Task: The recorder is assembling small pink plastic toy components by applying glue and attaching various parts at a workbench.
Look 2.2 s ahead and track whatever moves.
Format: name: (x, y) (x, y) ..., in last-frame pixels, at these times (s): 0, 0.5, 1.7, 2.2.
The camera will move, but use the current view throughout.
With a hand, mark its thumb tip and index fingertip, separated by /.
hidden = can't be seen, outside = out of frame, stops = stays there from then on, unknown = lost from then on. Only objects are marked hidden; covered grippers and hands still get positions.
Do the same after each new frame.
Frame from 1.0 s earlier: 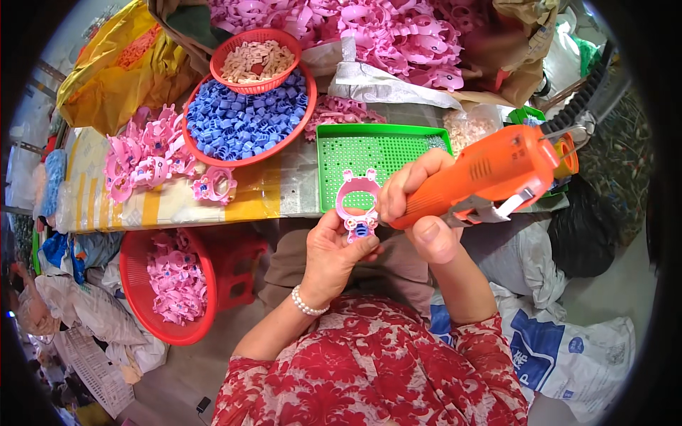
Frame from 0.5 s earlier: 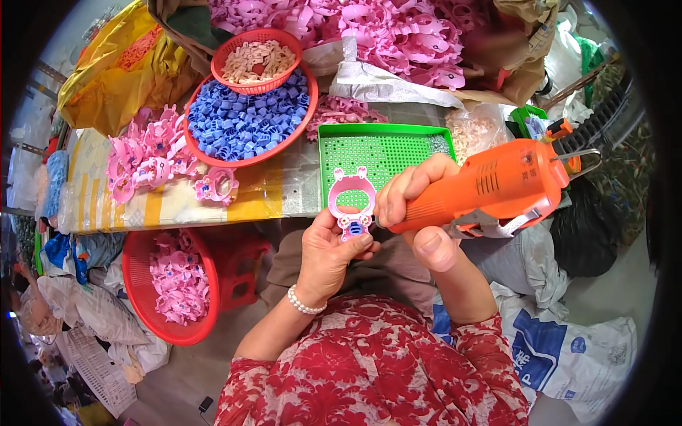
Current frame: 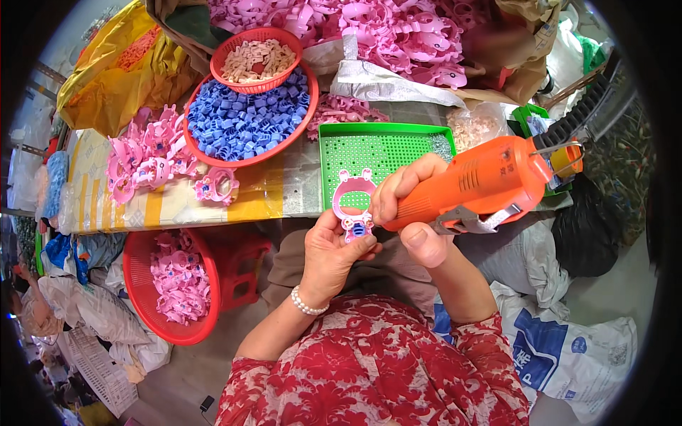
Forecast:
orange electric screwdriver: (467, 184) (458, 189) (471, 176) (471, 112)
left hand: (372, 234)/(361, 209) (373, 236)/(362, 210) (374, 233)/(363, 208) (348, 223)/(351, 208)
right hand: (402, 236)/(406, 185) (394, 240)/(401, 188) (410, 225)/(411, 176) (438, 136)/(434, 118)

